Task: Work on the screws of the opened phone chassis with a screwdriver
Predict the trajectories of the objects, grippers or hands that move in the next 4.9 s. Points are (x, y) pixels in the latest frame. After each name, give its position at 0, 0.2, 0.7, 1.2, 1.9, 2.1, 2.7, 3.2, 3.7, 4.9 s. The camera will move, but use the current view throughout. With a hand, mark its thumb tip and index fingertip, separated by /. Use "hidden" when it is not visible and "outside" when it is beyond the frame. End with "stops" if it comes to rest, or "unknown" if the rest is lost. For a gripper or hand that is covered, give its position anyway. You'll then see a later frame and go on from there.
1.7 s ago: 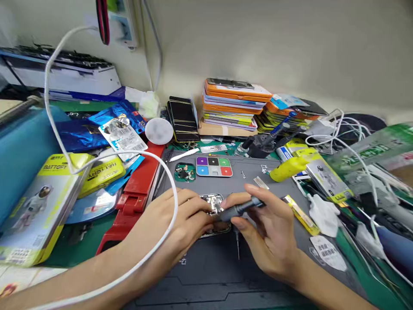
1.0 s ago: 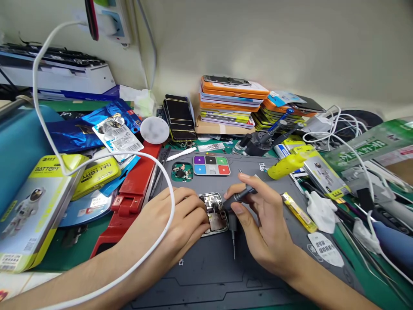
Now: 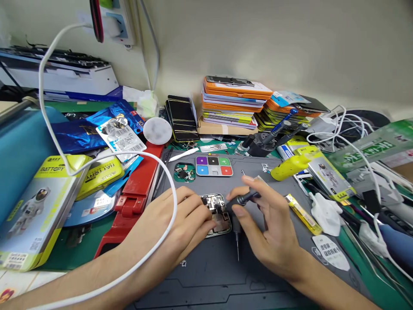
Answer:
gray precision screwdriver: (239, 200) (243, 200) (242, 201) (241, 200) (234, 207) (234, 206) (234, 203) (237, 202) (250, 204) (252, 201)
left hand: (209, 222)/(209, 224) (207, 224)/(208, 227) (203, 233)/(207, 237) (205, 232)/(209, 234) (209, 232)/(211, 234) (210, 233)/(213, 234) (211, 229)/(211, 233) (206, 223)/(204, 232) (216, 227)/(219, 234) (215, 222)/(220, 230)
right hand: (238, 213)/(248, 178) (242, 214)/(254, 178) (240, 215)/(247, 181) (230, 222)/(237, 175) (232, 215)/(233, 190) (242, 215)/(240, 186) (247, 212)/(237, 184) (236, 215)/(244, 179) (253, 213)/(268, 171) (259, 207)/(272, 171)

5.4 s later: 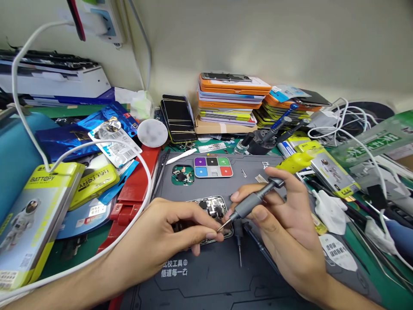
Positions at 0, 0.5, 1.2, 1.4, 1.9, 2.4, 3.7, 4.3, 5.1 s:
gray precision screwdriver: (250, 203) (247, 201) (245, 209) (242, 207) (235, 212) (237, 210) (251, 207) (254, 208) (251, 203)
left hand: (216, 230)/(222, 240) (216, 231)/(223, 242) (205, 195)/(199, 213) (200, 194)/(196, 214) (200, 190)/(180, 220) (203, 197)/(193, 218) (215, 226)/(221, 234) (218, 229)/(221, 234) (215, 226)/(218, 231)
right hand: (257, 206)/(264, 171) (255, 200)/(257, 169) (245, 223)/(254, 190) (243, 222)/(248, 188) (253, 221)/(238, 194) (252, 217)/(239, 188) (259, 212)/(268, 180) (264, 214)/(276, 181) (259, 207)/(267, 176)

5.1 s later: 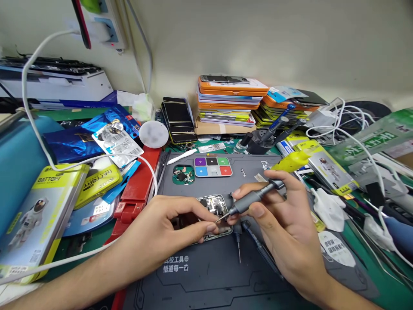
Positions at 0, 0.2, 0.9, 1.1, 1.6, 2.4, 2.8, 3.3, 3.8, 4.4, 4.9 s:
gray precision screwdriver: (249, 200) (250, 199) (248, 198) (247, 197) (245, 196) (252, 190) (241, 214) (233, 218) (232, 218) (226, 216) (228, 219)
left hand: (215, 222)/(218, 228) (214, 220)/(216, 224) (215, 218)/(220, 221) (213, 217)/(219, 222) (215, 217)/(216, 223) (211, 202)/(213, 211) (197, 184)/(198, 201) (199, 188)/(198, 206) (198, 188)/(197, 208) (199, 190)/(195, 211) (202, 192)/(198, 213)
right hand: (256, 204)/(264, 174) (255, 203)/(264, 178) (255, 202)/(261, 179) (262, 213)/(256, 175) (251, 198)/(257, 179) (265, 191)/(263, 166) (241, 227)/(250, 195) (236, 229)/(237, 204) (236, 229)/(234, 201) (239, 239)/(227, 198) (248, 231)/(230, 200)

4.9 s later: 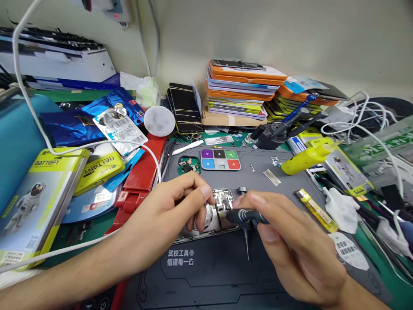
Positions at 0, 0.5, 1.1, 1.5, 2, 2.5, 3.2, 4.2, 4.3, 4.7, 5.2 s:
gray precision screwdriver: (243, 215) (243, 216) (284, 198) (265, 193) (261, 195) (261, 194) (256, 194) stops
left hand: (214, 184)/(207, 206) (215, 185)/(205, 211) (225, 199)/(219, 211) (224, 208)/(230, 211) (229, 212)/(232, 216) (223, 209)/(234, 208) (223, 210)/(234, 206) (225, 212)/(233, 220) (226, 211)/(233, 219) (227, 213)/(233, 224) (229, 218)/(235, 224)
right hand: (262, 228)/(253, 195) (255, 222)/(244, 201) (281, 212)/(321, 163) (281, 196)/(277, 158) (274, 197)/(267, 168) (274, 198)/(269, 167) (271, 194)/(264, 171) (267, 191)/(259, 169) stops

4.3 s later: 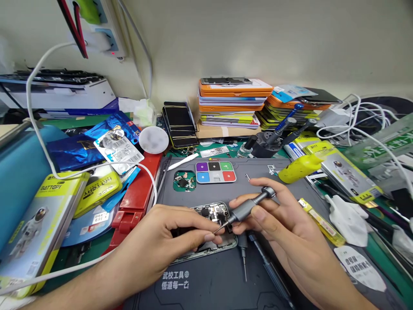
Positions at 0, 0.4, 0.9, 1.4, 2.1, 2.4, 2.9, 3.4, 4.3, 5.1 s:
gray precision screwdriver: (245, 208) (244, 208) (246, 210) (245, 213) (254, 224) (248, 226) (259, 219) (258, 209) (258, 221) (258, 216)
left hand: (216, 229)/(225, 237) (216, 231)/(225, 242) (217, 237)/(226, 242) (220, 244)/(232, 248) (209, 207)/(203, 226) (205, 201)/(201, 224) (224, 275)/(189, 286) outside (222, 255)/(229, 263) (213, 254)/(235, 253)
right hand: (256, 207)/(250, 182) (256, 206)/(250, 181) (257, 205)/(251, 182) (257, 206)/(247, 182) (255, 236)/(264, 204) (253, 240)/(260, 210) (264, 232)/(277, 189) (266, 203)/(265, 170) (255, 224)/(261, 193) (276, 235)/(253, 178)

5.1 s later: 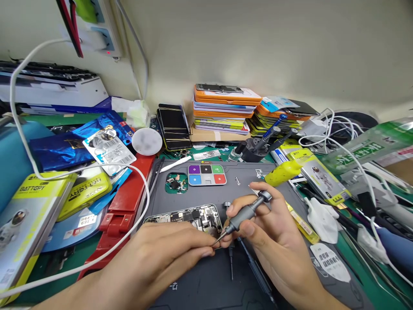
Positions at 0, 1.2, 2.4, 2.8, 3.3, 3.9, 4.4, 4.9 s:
gray precision screwdriver: (244, 216) (243, 220) (251, 205) (235, 227) (224, 228) (225, 227) stops
left hand: (202, 253)/(222, 251) (205, 258)/(219, 259) (192, 207)/(207, 218) (193, 211)/(204, 228) (194, 212)/(206, 231) (179, 193)/(192, 192) (166, 184)/(191, 187) (189, 234)/(208, 203)
right hand: (258, 233)/(241, 181) (240, 219)/(247, 194) (255, 206)/(262, 170) (233, 237)/(239, 206) (244, 255)/(233, 203) (245, 236)/(231, 205) (227, 239)/(219, 192) (238, 238)/(226, 209)

